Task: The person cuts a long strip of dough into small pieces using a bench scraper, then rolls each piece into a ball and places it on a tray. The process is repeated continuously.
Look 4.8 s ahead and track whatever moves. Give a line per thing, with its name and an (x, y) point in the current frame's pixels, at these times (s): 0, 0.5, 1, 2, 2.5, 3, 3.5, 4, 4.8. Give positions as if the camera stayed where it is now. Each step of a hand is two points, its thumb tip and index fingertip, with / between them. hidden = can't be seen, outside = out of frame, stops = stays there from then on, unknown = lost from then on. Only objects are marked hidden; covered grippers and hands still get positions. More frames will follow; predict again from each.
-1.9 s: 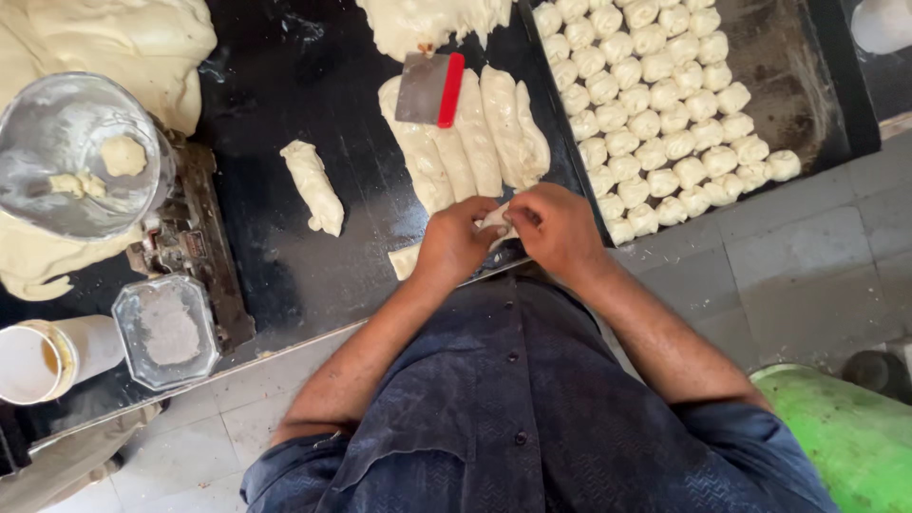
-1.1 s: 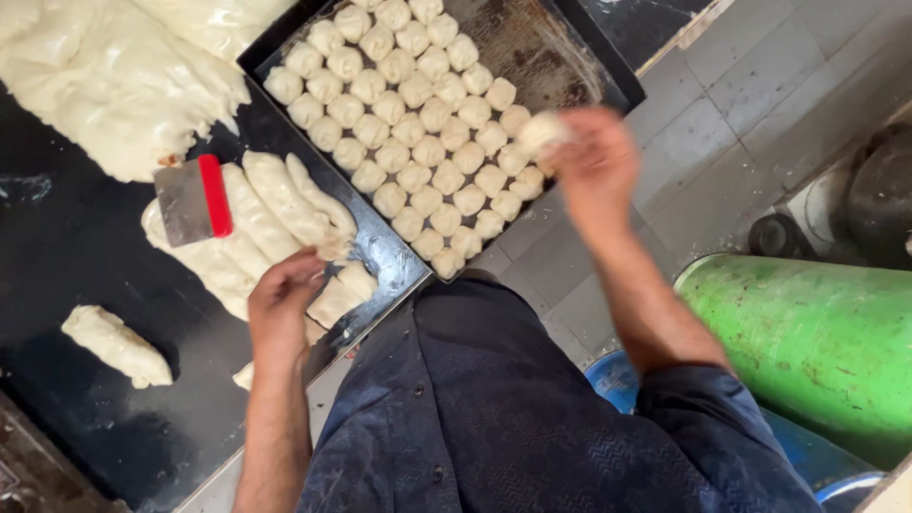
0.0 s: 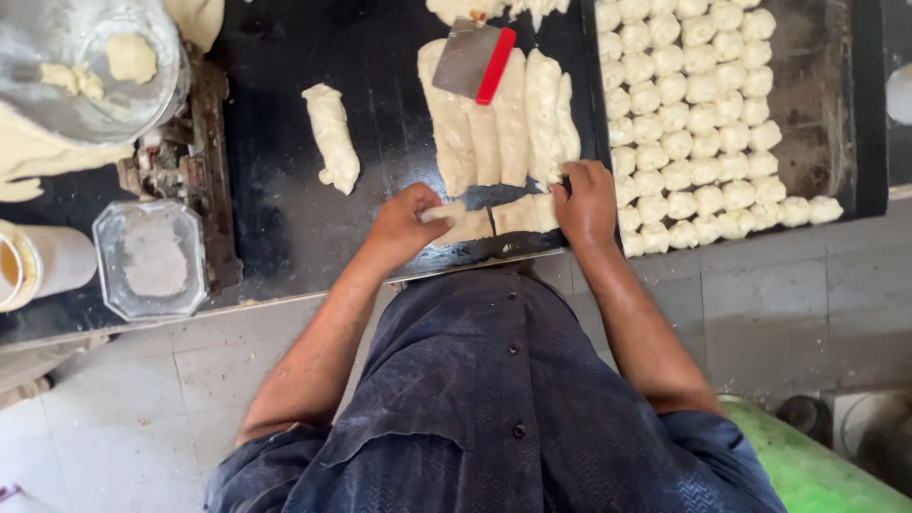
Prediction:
small dough piece: (442, 214) (498, 215) (516, 218) (525, 215) (544, 212) (768, 217) (841, 207) stops
small dough piece: hidden hidden hidden hidden hidden (555, 247) (555, 247) (471, 213) (502, 214)
left hand: (451, 227)/(441, 210) (488, 228)/(494, 206) (501, 225)/(514, 199) (526, 233)/(543, 186) (528, 209)/(538, 194) (515, 208)/(522, 196) (456, 212)/(454, 205) (474, 228)/(460, 216) (494, 221)/(506, 201)
right hand: (558, 188)/(564, 170) (516, 228)/(523, 198) (517, 236)/(526, 221) (560, 196)/(551, 194) (555, 235)/(555, 220) (772, 235)/(813, 221) outside (540, 200)/(543, 190) (501, 215)/(505, 190)

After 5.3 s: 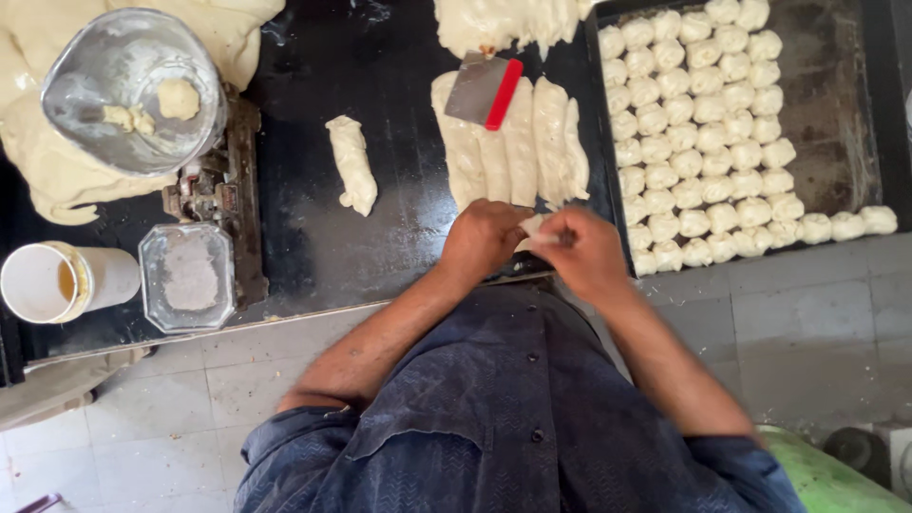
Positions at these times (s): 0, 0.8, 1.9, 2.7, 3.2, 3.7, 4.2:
small dough piece: (536, 229) (538, 219) (807, 194) stops
small dough piece: hidden hidden (550, 236) (523, 231) (529, 226) (535, 225) (539, 224)
left hand: (528, 230)/(521, 216) (539, 220)/(537, 202) (508, 215)/(512, 206) (509, 239)/(514, 217) (512, 227)/(525, 208) (536, 242)/(538, 201) (530, 246)/(532, 202)
right hand: (535, 251)/(541, 239) (548, 243)/(554, 222) (877, 196)/(877, 198) (542, 215)/(533, 212) (534, 242)/(536, 235) (534, 228)/(546, 215) (583, 203)/(568, 193)

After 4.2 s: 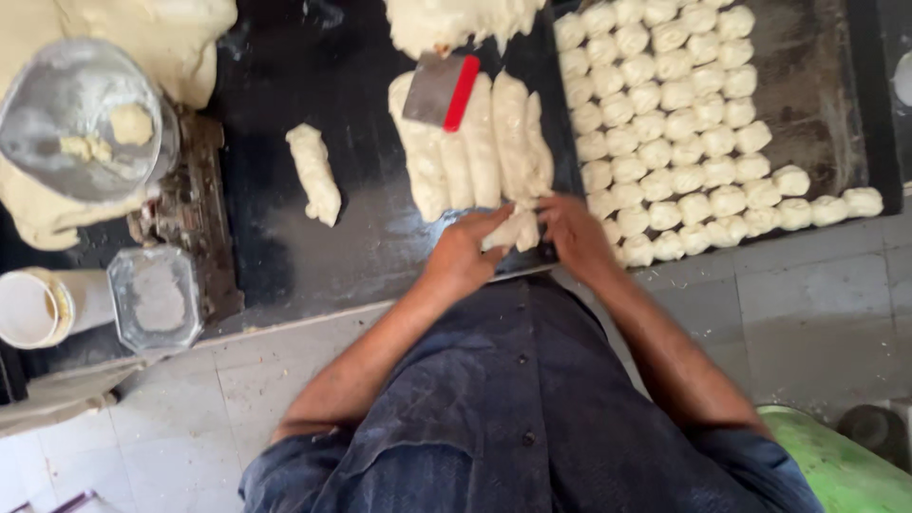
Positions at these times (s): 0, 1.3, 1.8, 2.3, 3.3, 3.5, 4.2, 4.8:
small dough piece: (510, 231) outside (810, 173) stops
small dough piece: (535, 227) (535, 227) (535, 227) (474, 231) (494, 236) (483, 229) (483, 225) (521, 220)
left hand: (504, 253)/(502, 209) (476, 228)/(479, 219) (477, 225)/(480, 218) (475, 233)/(473, 217) (492, 240)/(501, 217) (496, 237)/(496, 214) (483, 247)/(479, 203) (511, 226)/(518, 206)
right hand: (554, 205)/(539, 196) outside (558, 208)/(561, 201) (528, 212)/(543, 187) (503, 253)/(499, 247) (511, 221)/(495, 215) (517, 201)/(517, 190) (531, 239)/(530, 232)

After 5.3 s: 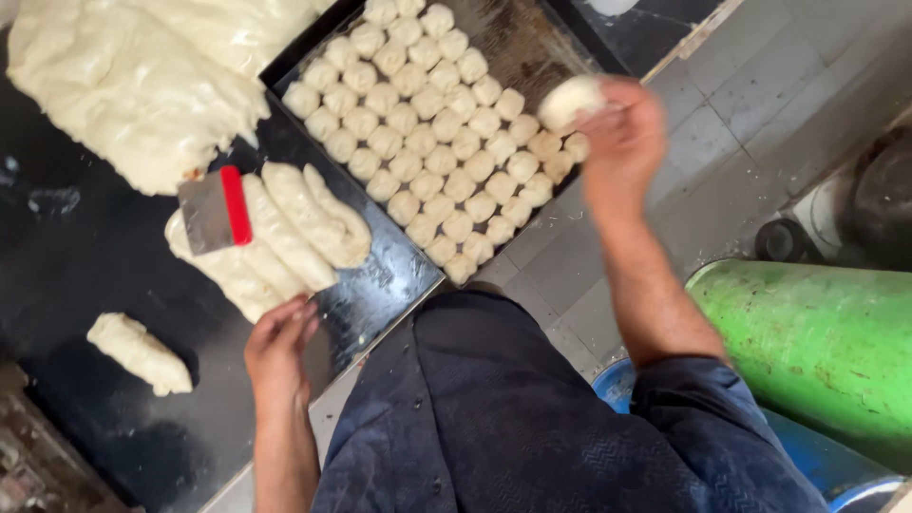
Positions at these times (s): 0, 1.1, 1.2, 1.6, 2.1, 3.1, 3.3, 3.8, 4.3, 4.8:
bench scraper with red handle: (215, 211) (182, 210) (185, 210) (177, 255) (189, 260) (189, 260) (189, 260) (189, 260) (189, 260) (192, 196)
small dough piece: (571, 103) (526, 99) stops
long dough strip: (225, 274) (225, 274) (225, 274) (225, 274) (211, 297) (341, 290) (338, 290) (331, 292) (331, 297) (315, 284)
left hand: (297, 313)/(298, 303) (221, 419)/(222, 408) (237, 434)/(238, 424) (252, 494)/(254, 482) (247, 341)/(200, 340) (285, 368)/(269, 361) (275, 372)/(270, 356) (253, 388)/(245, 368) (255, 427)/(223, 417) (262, 444)/(252, 438)
right hand: (589, 115)/(606, 96) (186, 186)/(193, 156) (180, 195)/(175, 159) (94, 213)/(69, 188) (175, 325)/(158, 304) (375, 286)/(349, 274) (356, 315)/(324, 304) (297, 388)/(253, 384) (268, 420)/(231, 423) (278, 169)/(255, 90)

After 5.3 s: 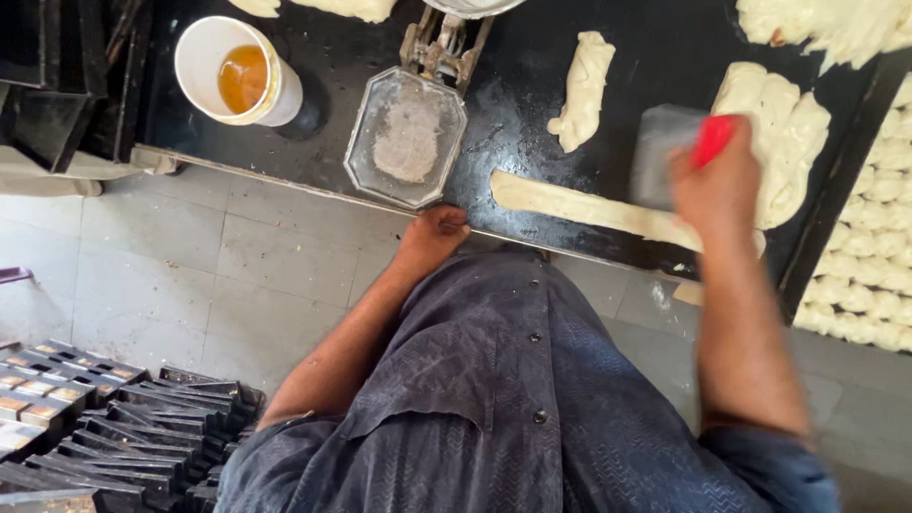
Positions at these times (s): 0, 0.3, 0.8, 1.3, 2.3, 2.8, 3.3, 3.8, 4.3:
bench scraper with red handle: (681, 154) (540, 191) (621, 216) (679, 232) (680, 86) stops
small dough piece: hidden hidden (610, 217) (610, 217) (610, 217) (572, 255) (607, 260) (739, 196) (842, 204)
small dough piece: hidden (487, 175) (487, 175) (487, 175) (519, 206) (478, 175) stops
left hand: (466, 231)/(460, 217) (462, 227)/(458, 212) (451, 210)/(449, 199) (464, 194)/(460, 186) (526, 212)/(507, 195) (581, 205)/(576, 186) (613, 211)/(601, 194) (612, 194)/(619, 173) (649, 196)/(660, 172)
right hand: (681, 158)/(713, 136) (551, 176)/(568, 146) (629, 199)/(648, 177) (681, 213)/(700, 197) (772, 201)/(769, 192) (694, 194)/(692, 193) (709, 224)/(707, 201) (650, 199)/(659, 168) (671, 228)/(683, 214)

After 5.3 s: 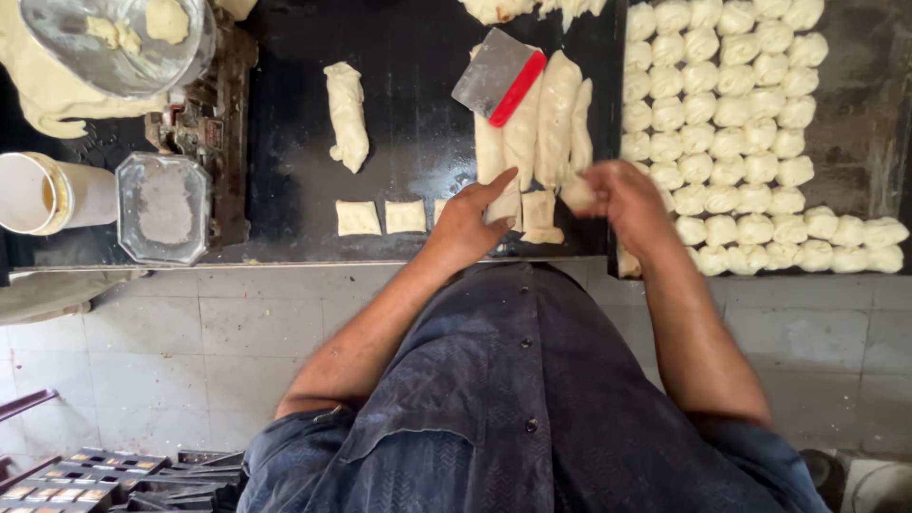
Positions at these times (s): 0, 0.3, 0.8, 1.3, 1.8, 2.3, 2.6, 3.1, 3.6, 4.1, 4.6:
small dough piece: (503, 204) (526, 212) (559, 207) (907, 183) (828, 185) stops
small dough piece: (358, 218) (358, 218) (358, 218) (358, 218) (377, 226) (391, 211) (510, 223) (511, 209) (533, 210) (635, 206) (884, 214)
left hand: (508, 227)/(509, 170) (532, 229)/(531, 160) (542, 219)/(557, 194) (488, 210)/(493, 201) (404, 215)/(386, 198) (403, 219)/(384, 211) (506, 230)/(514, 211) (513, 217)/(530, 196) (538, 204)/(548, 187) (544, 214)/(568, 195) (489, 201)/(492, 192)
right hand: (609, 172)/(590, 177) (549, 203)/(559, 201) (573, 219)/(588, 202) outside outside (593, 201)/(593, 195) (541, 205)/(530, 198) (535, 215)/(539, 204) (531, 239)/(551, 207) (644, 219)/(674, 185) outside

